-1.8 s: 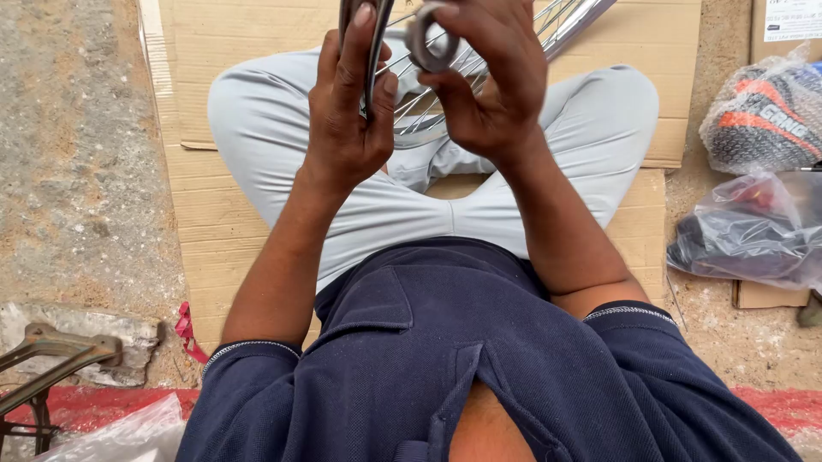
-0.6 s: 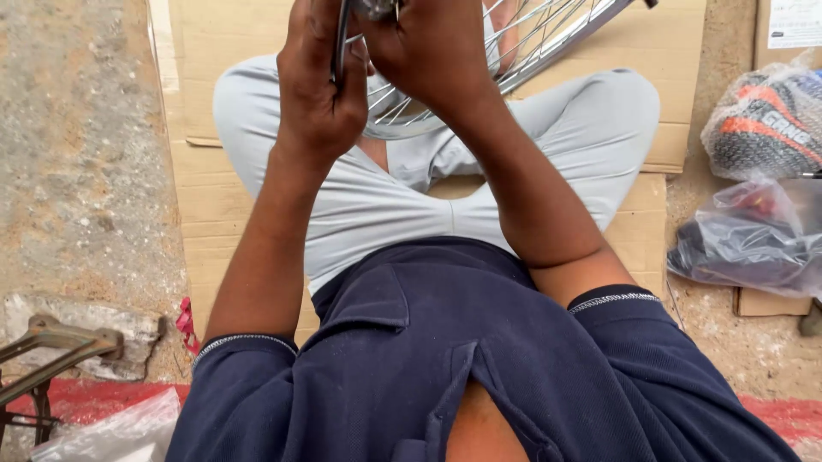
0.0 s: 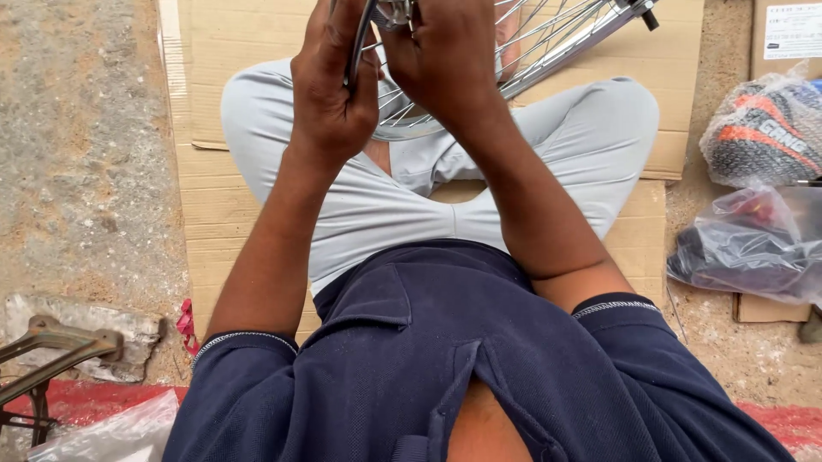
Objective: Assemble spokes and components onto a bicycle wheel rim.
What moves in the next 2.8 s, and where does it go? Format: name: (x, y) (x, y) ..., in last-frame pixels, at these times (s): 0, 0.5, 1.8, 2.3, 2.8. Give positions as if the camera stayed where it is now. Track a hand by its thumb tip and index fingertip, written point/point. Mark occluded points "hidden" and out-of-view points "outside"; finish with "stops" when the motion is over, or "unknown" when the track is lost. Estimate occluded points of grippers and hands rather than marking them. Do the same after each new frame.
chrome spoked bicycle wheel: (503, 38) (530, 11) (532, 31) (547, 31) (535, 28)
round metal spoke wrench: (394, 12) (388, 3) (408, 1) (417, 3) outside
right hand: (393, 12)/outside (396, 40)/outside (384, 16)/outside outside outside

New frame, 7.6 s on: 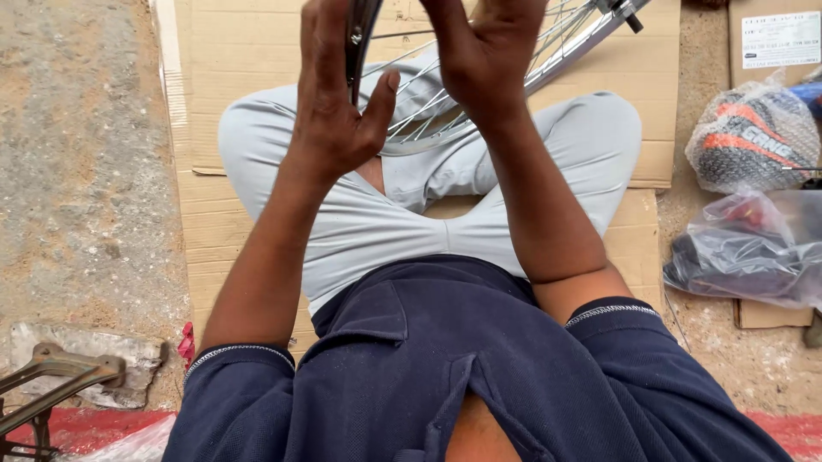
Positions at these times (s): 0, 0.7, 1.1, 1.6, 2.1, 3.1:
chrome spoked bicycle wheel: (507, 38) (517, 45) (532, 36) (530, 39) (526, 41) (517, 40)
round metal spoke wrench: hidden (419, 14) (412, 23) (422, 28) (415, 32) (406, 27)
left hand: (381, 75)/outside (369, 65)/outside (370, 75)/outside (372, 81)/(373, 11) (368, 90)/(370, 18) (364, 83)/(365, 14)

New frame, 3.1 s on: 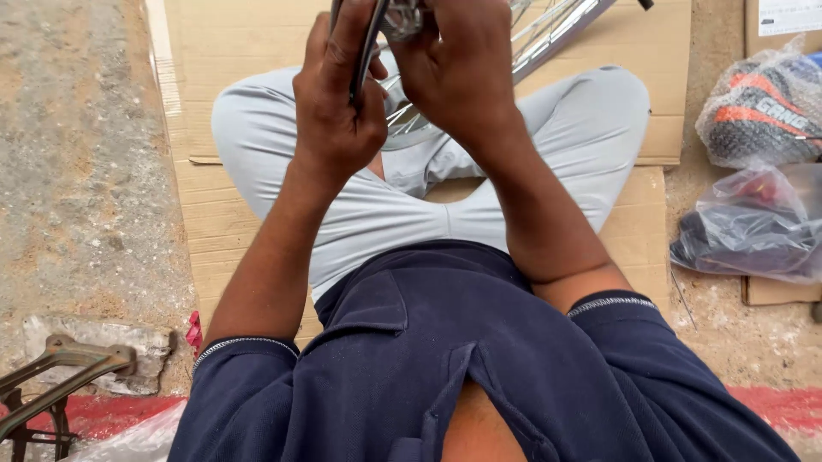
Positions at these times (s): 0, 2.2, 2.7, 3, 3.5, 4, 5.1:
chrome spoked bicycle wheel: (518, 32) (487, 50) (504, 43) (503, 41) (504, 42) (514, 36) (505, 50)
round metal spoke wrench: (402, 19) hidden hidden hidden (382, 28) (387, 31) (380, 52)
left hand: (360, 78)/(358, 6) (329, 48)/outside (335, 63)/outside (331, 65)/outside (342, 72)/outside (352, 71)/(346, 4) (346, 77)/outside

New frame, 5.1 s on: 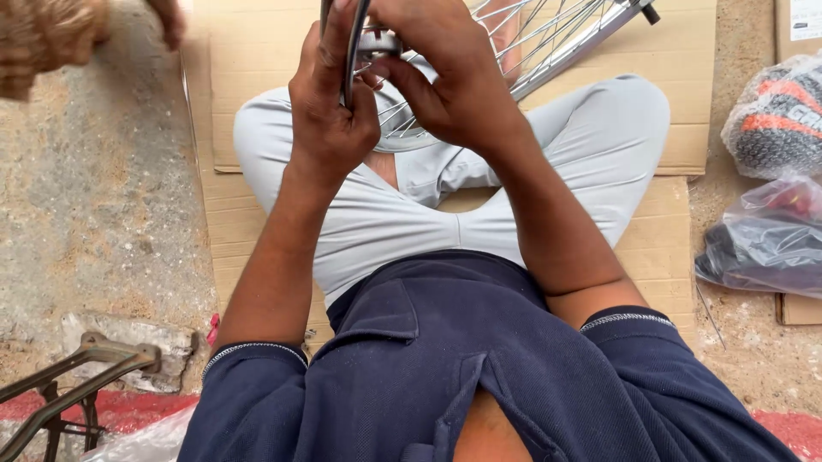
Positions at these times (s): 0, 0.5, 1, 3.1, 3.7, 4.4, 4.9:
chrome spoked bicycle wheel: (507, 38) (518, 27) (509, 28) (453, 50) (494, 40) (511, 37) (478, 46)
round metal spoke wrench: (378, 45) (386, 15) (384, 20) hidden hidden hidden hidden
left hand: (347, 73)/outside (350, 70)/outside (352, 73)/outside (323, 54)/outside (339, 80)/(319, 7) (335, 81)/(321, 9) (378, 61)/outside
right hand: (368, 64)/(368, 7) (389, 20)/outside (376, 25)/(379, 7) unknown

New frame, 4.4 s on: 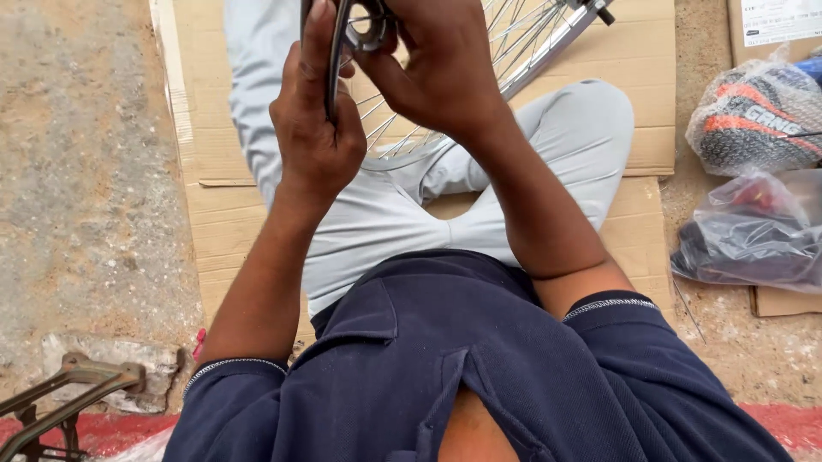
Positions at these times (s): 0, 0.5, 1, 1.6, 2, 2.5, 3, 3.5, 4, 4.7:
chrome spoked bicycle wheel: (498, 38) (467, 46) (508, 32) outside outside outside outside (494, 26) outside (517, 1)
round metal spoke wrench: hidden hidden hidden (427, 2) outside outside outside (367, 19) (412, 30) (404, 28)
left hand: (331, 84)/(317, 12) (372, 63)/outside (344, 59)/outside (380, 71)/outside (363, 63)/outside (360, 64)/outside (388, 80)/(348, 17) (362, 71)/(334, 4) (369, 76)/(371, 17) (372, 72)/(373, 17)

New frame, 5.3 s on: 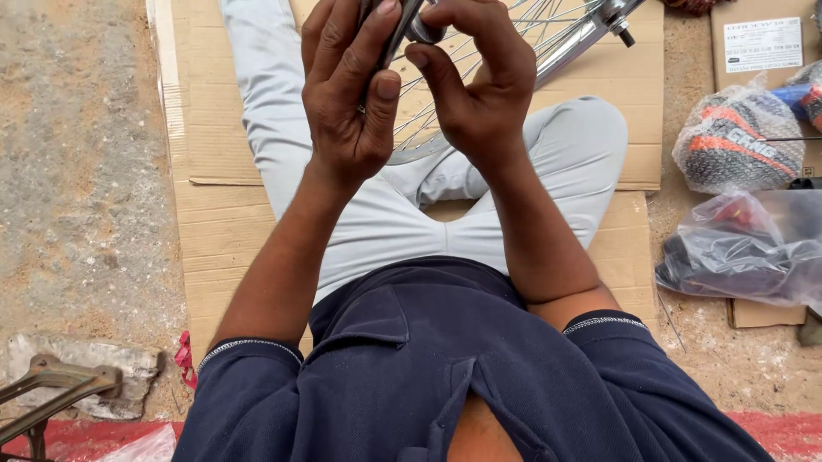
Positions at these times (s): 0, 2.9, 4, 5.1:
chrome spoked bicycle wheel: (539, 36) hidden (432, 82) (439, 84)
round metal spoke wrench: (428, 24) (407, 134) (446, 57) (403, 62)
right hand: (417, 51)/(441, 19) (413, 129)/(400, 108) (424, 77)/(458, 47) (383, 90)/(410, 30)

